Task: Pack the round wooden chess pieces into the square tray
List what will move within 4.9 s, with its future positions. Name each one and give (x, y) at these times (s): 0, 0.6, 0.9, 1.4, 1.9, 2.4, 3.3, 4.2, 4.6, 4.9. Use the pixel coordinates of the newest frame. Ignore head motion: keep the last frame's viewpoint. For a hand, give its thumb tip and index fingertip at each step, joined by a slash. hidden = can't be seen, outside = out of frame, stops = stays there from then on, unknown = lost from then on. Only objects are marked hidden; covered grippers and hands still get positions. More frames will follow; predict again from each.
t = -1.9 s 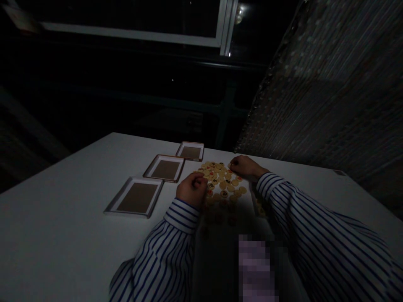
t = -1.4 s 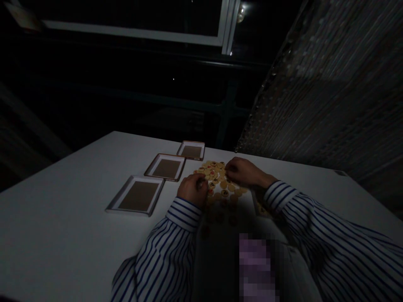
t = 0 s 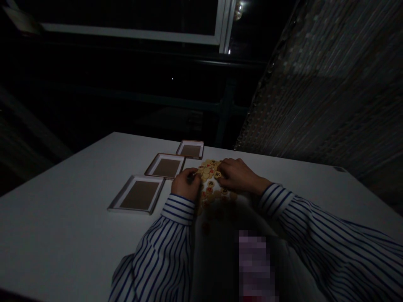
round wooden chess piece with dark character: (218, 174) (218, 178) (217, 178) (218, 175) (239, 185) (259, 187) (273, 190) (267, 189) stops
left hand: (199, 175)/(198, 171) (217, 180)/(213, 175) (216, 179)/(211, 175) (219, 177)/(215, 173) (238, 183)/(233, 179) (257, 185)/(254, 180) (274, 193)/(267, 186) (270, 194)/(262, 186) (267, 190)/(262, 185) (267, 190)/(263, 184)
right hand: (219, 179)/(220, 173) (221, 185)/(217, 175) (227, 185)/(223, 172) (262, 173)/(255, 163) (274, 178)/(263, 172) (277, 184)/(266, 181) (278, 187)/(270, 185) (275, 190)/(265, 184) (274, 195)/(265, 185) (271, 195)/(263, 184)

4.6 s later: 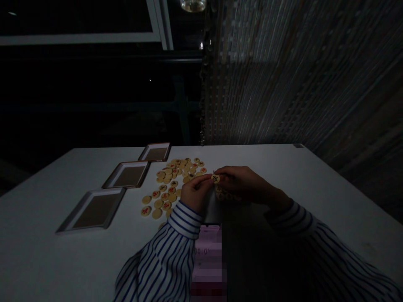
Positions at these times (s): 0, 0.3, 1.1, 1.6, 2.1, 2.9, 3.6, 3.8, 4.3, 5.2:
round wooden chess piece with dark character: (216, 179) (217, 178) (231, 171) (238, 174) (240, 179) (240, 179) (240, 181) (240, 181) (240, 182) (243, 185)
left hand: (215, 180)/(213, 176) (214, 180)/(214, 175) (217, 191)/(217, 183) (220, 199)/(220, 188) stops
right hand: (220, 183)/(214, 176) (218, 184)/(213, 175) (233, 175)/(230, 169) (239, 177)/(239, 174) (240, 180)/(240, 179) (243, 179)/(240, 178) (244, 181)/(240, 181) (244, 181)/(240, 181) (247, 184)/(240, 181) (249, 190)/(243, 190)

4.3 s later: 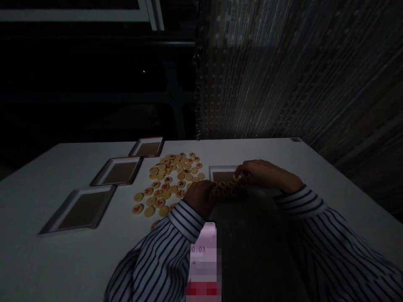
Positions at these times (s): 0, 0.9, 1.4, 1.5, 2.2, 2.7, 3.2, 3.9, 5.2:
left hand: (215, 194)/(216, 185) (215, 194)/(216, 185) (215, 195)/(216, 185) (215, 195)/(216, 184) (217, 194)/(217, 186) (215, 193)/(217, 185) (215, 194)/(217, 185) (200, 178)/(200, 172) (149, 171)/(149, 169)
right hand: (244, 179)/(237, 176) (245, 185)/(239, 185) (245, 185)/(238, 185) (245, 185)/(239, 185) (239, 176)/(236, 176) (240, 177)/(236, 176) (241, 171)/(237, 171) (241, 160)/(235, 156) (232, 160)/(229, 157)

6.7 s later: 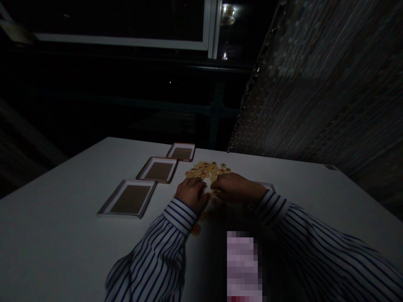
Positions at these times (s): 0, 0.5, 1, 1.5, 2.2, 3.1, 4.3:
round wooden chess piece with dark character: (216, 193) (216, 190) (218, 186) (219, 187) (222, 186) (242, 178) (253, 191)
left hand: (208, 194)/(206, 185) (206, 191)/(205, 182) (215, 190)/(212, 182) (219, 191)/(216, 186) (224, 189)/(219, 183) (245, 181)/(241, 175) (257, 195)/(250, 190)
right hand: (219, 194)/(215, 192) (220, 192)/(216, 189) (220, 191)/(217, 184) (223, 196)/(218, 184) (256, 176)/(245, 172) (268, 179)/(256, 177) (266, 192)/(255, 191)

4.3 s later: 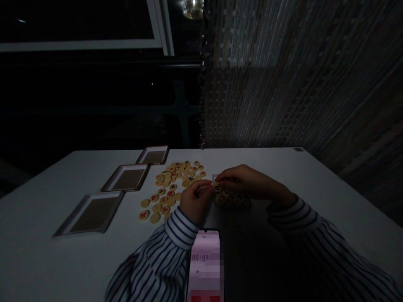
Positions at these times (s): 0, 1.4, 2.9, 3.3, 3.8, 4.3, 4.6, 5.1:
round wooden chess piece with dark character: (215, 185) (215, 183) (216, 183) (216, 183) (215, 184) (216, 183) (216, 183) (221, 177)
right hand: (222, 185)/(214, 185) (221, 182)/(214, 181) (222, 182)/(215, 180) (222, 183)/(215, 181) (223, 184)/(214, 179) (220, 188)/(212, 180) (220, 189)/(213, 180) (225, 183)/(219, 175)

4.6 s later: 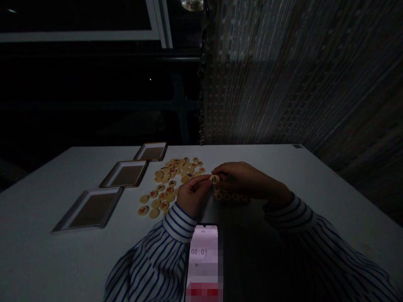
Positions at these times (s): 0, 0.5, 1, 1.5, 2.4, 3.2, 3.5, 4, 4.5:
round wooden chess piece with dark character: (215, 179) (220, 173) (231, 168) (231, 173) (231, 180) stops
left hand: (214, 183)/(211, 177) (214, 186)/(213, 180) (216, 195)/(216, 187) (216, 198)/(217, 188) stops
right hand: (218, 185)/(212, 176) (224, 179)/(218, 171) (234, 172)/(230, 166) (233, 177)/(232, 175) (234, 181)/(232, 182) (234, 182)/(233, 183) stops

